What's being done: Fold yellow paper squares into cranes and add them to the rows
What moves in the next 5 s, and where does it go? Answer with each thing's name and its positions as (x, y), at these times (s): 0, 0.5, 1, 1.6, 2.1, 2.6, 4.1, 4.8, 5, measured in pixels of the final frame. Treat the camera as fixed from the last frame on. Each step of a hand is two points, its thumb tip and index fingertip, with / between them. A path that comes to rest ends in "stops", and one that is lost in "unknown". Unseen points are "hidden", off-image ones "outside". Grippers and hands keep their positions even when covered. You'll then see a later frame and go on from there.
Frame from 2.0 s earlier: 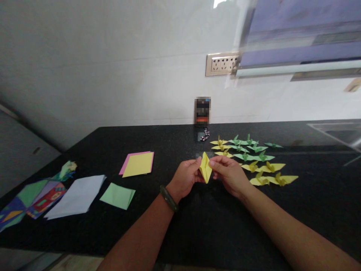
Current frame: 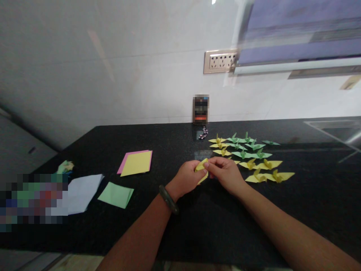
left hand: (208, 171)/(206, 175) (211, 174)/(209, 179) (209, 173)/(208, 180) (211, 173)/(210, 179) (212, 175)/(205, 181) (211, 170)/(206, 176) (207, 160)/(210, 167) (210, 164)/(210, 172) (210, 165)/(211, 171)
right hand: (204, 164)/(206, 170) (206, 166)/(205, 165) (206, 167)/(207, 168) (207, 166)/(208, 168) (215, 153)/(219, 162) (205, 165)/(209, 170) (208, 161)/(211, 163) (211, 158)/(214, 166) (213, 156)/(209, 163)

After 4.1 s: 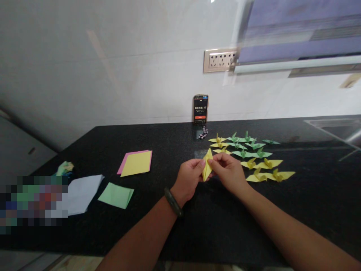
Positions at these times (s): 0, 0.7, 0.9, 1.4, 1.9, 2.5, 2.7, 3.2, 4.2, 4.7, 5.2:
left hand: (208, 160)/(210, 167) (210, 164)/(211, 172) (211, 164)/(211, 171) (212, 166)/(210, 171) (213, 166)/(211, 173) (213, 165)/(210, 173) (212, 166)/(210, 172) (212, 164)/(213, 174) (206, 159)/(213, 170) (209, 165)/(210, 161) (204, 161)/(204, 163)
right hand: (208, 160)/(211, 163) (211, 158)/(214, 166) (213, 156)/(209, 163) (212, 157)/(207, 158) (209, 159)/(210, 163) (207, 161)/(207, 166) (206, 163)/(209, 168) (212, 156)/(214, 163) (210, 160)/(212, 163) (208, 162)/(209, 160) (208, 165)/(203, 156)

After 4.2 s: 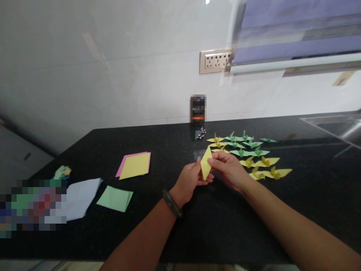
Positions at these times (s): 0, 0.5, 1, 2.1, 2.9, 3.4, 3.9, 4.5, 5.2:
partly folded yellow paper: (206, 163) (206, 161) (203, 163) (201, 156) (208, 164) (205, 162) (205, 161) (205, 160) (208, 165)
left hand: (205, 159)/(212, 170) (207, 165)/(208, 161) (202, 162)/(203, 163) (201, 161)/(199, 156) (211, 170)/(208, 164) (207, 166)/(206, 162) (206, 165)/(205, 161) (208, 163)/(206, 159) (210, 166)/(210, 161)
right hand: (208, 160)/(211, 163) (206, 162)/(207, 160) (207, 165)/(202, 156) (211, 158)/(212, 151) (212, 162)/(209, 149) (211, 157)/(209, 155) (210, 159)/(211, 159) (207, 167)/(199, 166) (208, 162)/(213, 152)

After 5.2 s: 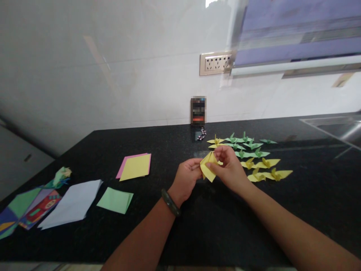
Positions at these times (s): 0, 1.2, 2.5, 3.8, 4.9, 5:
partly folded yellow paper: (209, 166) (210, 168) (196, 159) (205, 167) stops
left hand: (211, 167)/(210, 162) (209, 165)/(212, 166) (196, 157)/(195, 158) (207, 172)/(202, 159) (208, 173)/(209, 167) (208, 173)/(209, 167)
right hand: (208, 163)/(213, 153) (209, 159)/(208, 163) (203, 175)/(202, 162) (212, 162)/(209, 163) (206, 163)/(203, 163) (206, 163)/(204, 164)

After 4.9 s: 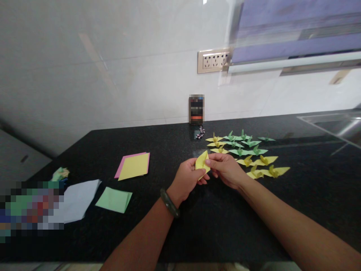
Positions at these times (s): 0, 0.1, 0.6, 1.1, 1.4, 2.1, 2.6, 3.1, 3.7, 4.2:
left hand: (207, 171)/(208, 165) (207, 171)/(208, 165) (209, 168)/(208, 166) (210, 171)/(208, 172) (210, 172)/(209, 173) (208, 168)/(204, 161) (199, 156)/(204, 160) (206, 163)/(205, 158) (206, 162)/(204, 163) (203, 160)/(202, 166)
right hand: (205, 161)/(202, 161) (204, 161)/(203, 163) (203, 161)/(204, 163) (203, 163)/(205, 164) (206, 158)/(208, 163) (204, 160)/(204, 163) (206, 160)/(209, 163) (206, 160)/(208, 163) (204, 159)/(206, 164) (204, 161)/(205, 166)

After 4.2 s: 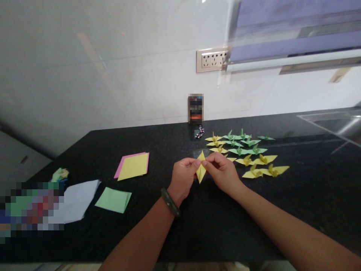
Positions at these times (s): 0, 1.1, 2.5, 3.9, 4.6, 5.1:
left hand: (202, 160)/(201, 165) (206, 164)/(205, 170) (206, 164)/(204, 171) (207, 165)/(207, 162) stops
right hand: (203, 161)/(204, 165) (206, 159)/(206, 162) (205, 158)/(203, 164) (205, 159)/(208, 164) (205, 158)/(206, 163) (207, 157)/(210, 160)

